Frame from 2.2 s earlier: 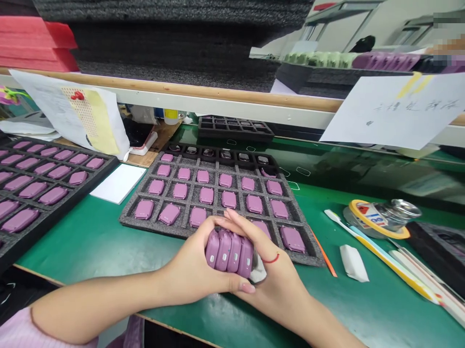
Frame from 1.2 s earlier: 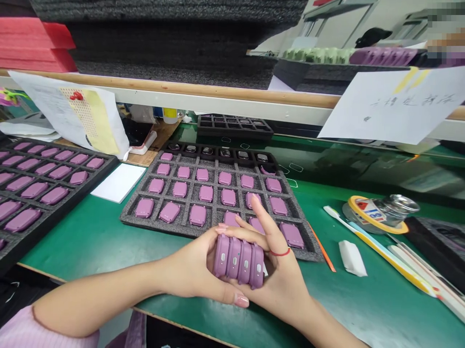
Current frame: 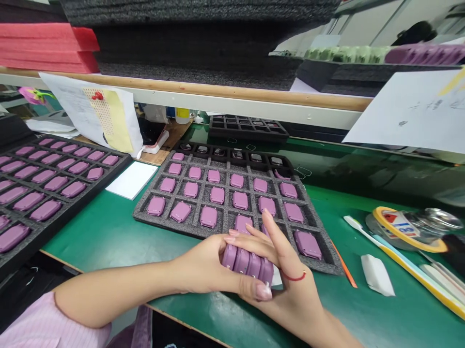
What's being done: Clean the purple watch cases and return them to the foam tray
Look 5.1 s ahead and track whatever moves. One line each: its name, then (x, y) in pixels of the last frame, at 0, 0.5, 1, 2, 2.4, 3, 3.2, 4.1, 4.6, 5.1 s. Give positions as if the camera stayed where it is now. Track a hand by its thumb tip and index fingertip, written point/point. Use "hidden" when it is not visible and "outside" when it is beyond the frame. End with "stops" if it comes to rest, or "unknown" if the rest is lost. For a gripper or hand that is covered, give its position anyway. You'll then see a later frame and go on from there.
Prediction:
stack of purple watch cases: (248, 264) (243, 269) (241, 265) (239, 257) (239, 257) (240, 258) (239, 257) (233, 242) (231, 241) (235, 246)
orange plastic pick: (344, 264) (344, 264) (344, 264) (344, 264) (344, 264) (344, 264) (344, 264) (340, 252) outside (337, 217)
left hand: (286, 312)/(276, 271) (274, 313)/(269, 258) (267, 296)/(266, 253) (260, 282)/(255, 228) (259, 280)/(247, 238) (256, 280)/(241, 242) (260, 281)/(243, 235) (247, 259)/(244, 231) (244, 254)/(242, 230) (249, 265)/(244, 236)
right hand: (231, 277)/(265, 212) (299, 248)/(276, 203) (282, 242)/(260, 209) (241, 261)/(245, 236) (276, 269)/(268, 227) (250, 271)/(256, 234) (244, 264)/(247, 236) (324, 228)/(336, 238) outside (302, 215)/(292, 221)

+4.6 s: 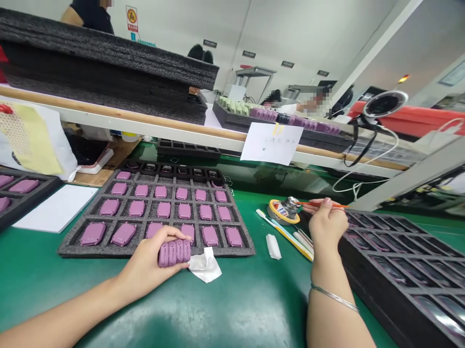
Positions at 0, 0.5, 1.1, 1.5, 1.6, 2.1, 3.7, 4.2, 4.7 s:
orange plastic pick: (323, 205) (236, 214) (221, 249) (218, 244) (219, 243) (216, 242) (333, 270) hidden hidden
white and yellow toothbrush: (285, 234) (285, 234) (285, 234) (285, 234) (285, 234) (285, 234) (283, 232) (278, 239) (266, 238)
left hand: (186, 262)/(183, 240) (190, 271)/(185, 245) (191, 270)/(183, 246) (191, 270)/(183, 248) (191, 270)/(183, 247) (191, 271)/(183, 249) (189, 270)/(183, 246) (190, 276)/(184, 247) (190, 275)/(188, 243)
right hand: (312, 195)/(310, 195) (219, 217)/(216, 223) (190, 251)/(188, 256) (190, 251)/(188, 258) (189, 251)/(188, 257) (187, 251)/(187, 259) (271, 225)/(276, 225) (270, 219)/(272, 224) unknown

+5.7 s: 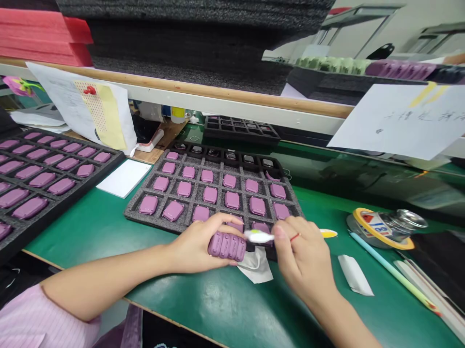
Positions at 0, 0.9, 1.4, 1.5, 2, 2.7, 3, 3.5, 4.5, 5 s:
stack of purple watch cases: (227, 246) (228, 259) (228, 258) (228, 256) (233, 248) (224, 247) (227, 250) (218, 242) stops
white and yellow toothbrush: (291, 235) (393, 263) (356, 247) stops
left hand: (240, 267)/(242, 225) (241, 281)/(248, 233) (248, 275)/(253, 239) (249, 286)/(256, 236) (248, 304)/(229, 192) (253, 288)/(249, 237) (251, 284)/(244, 235) (232, 234)/(246, 233) (209, 219)/(247, 247) (211, 223)/(243, 230)
right hand: (269, 226)/(270, 246) (332, 205)/(330, 213) (224, 263)/(225, 207) (213, 269)/(221, 203) (210, 258)/(242, 191) (215, 256)/(241, 200) (296, 231)/(286, 173) (235, 264)/(239, 239) (224, 258)/(232, 215) (277, 262)/(265, 234)

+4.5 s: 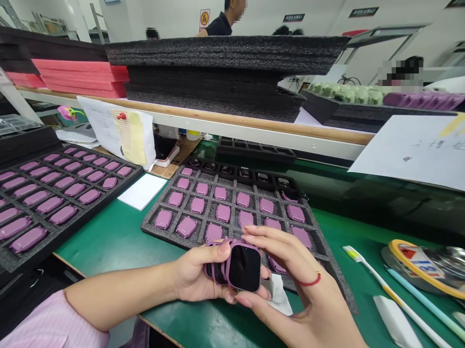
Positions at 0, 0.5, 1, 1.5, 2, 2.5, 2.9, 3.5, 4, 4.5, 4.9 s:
stack of purple watch cases: (234, 266) (235, 267) (230, 264) (219, 264) (220, 252) (227, 256) (224, 255) (228, 263) (228, 262) (225, 262) (214, 261)
purple watch case: hidden hidden hidden (242, 263) (262, 184) (261, 189) stops
left hand: (226, 242)/(264, 275) (228, 247)/(260, 256) (237, 252)/(252, 253) (227, 239)/(259, 274) (227, 226)/(235, 242) (231, 226)/(245, 256) (231, 226)/(241, 253) (232, 228)/(253, 255) (231, 227)/(250, 257) (234, 231)/(245, 259) (231, 227)/(237, 252)
right hand: (240, 284)/(249, 240) (297, 295)/(283, 265) (239, 287)/(239, 246) (241, 275)/(244, 236) (254, 190)/(258, 184) (238, 242)/(245, 226) (236, 254)/(243, 259) (304, 228)/(297, 216) (277, 271)/(266, 248) (235, 290)/(228, 255) (231, 274)/(236, 238)

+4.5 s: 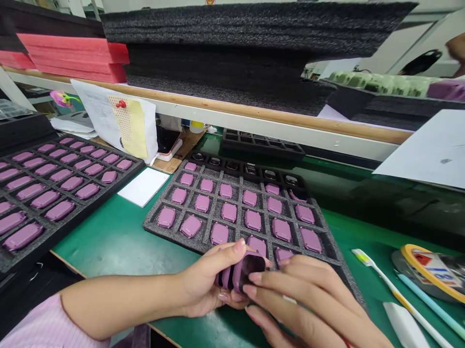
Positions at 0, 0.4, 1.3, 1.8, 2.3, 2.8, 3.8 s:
stack of purple watch cases: (238, 273) (225, 270) (236, 262) (240, 265) (242, 268) (242, 263) (239, 264)
purple watch case: hidden (252, 272) (252, 182) stops
left hand: (250, 239)/(259, 268) (246, 233)/(250, 259) (244, 228)/(259, 256) (243, 226)/(256, 264) (245, 228)/(272, 262) (244, 230)/(263, 254) (246, 232)/(256, 262)
right hand: (248, 303)/(245, 268) (244, 284)/(252, 247) (259, 182)/(252, 182) (259, 255)/(258, 263) (308, 243)/(310, 236) (268, 268)/(257, 268) unknown

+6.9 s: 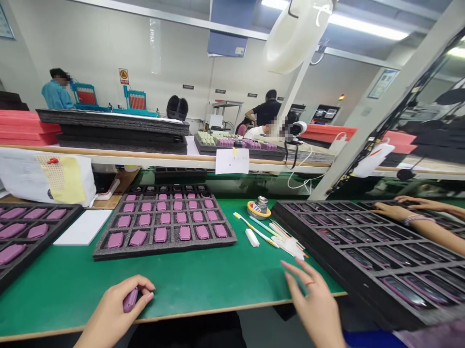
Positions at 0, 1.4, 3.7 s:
stack of purple watch cases: (131, 299) (150, 244) (178, 210)
left hand: (153, 291)/(151, 294) (164, 233)/(164, 248) (174, 191)/(188, 208)

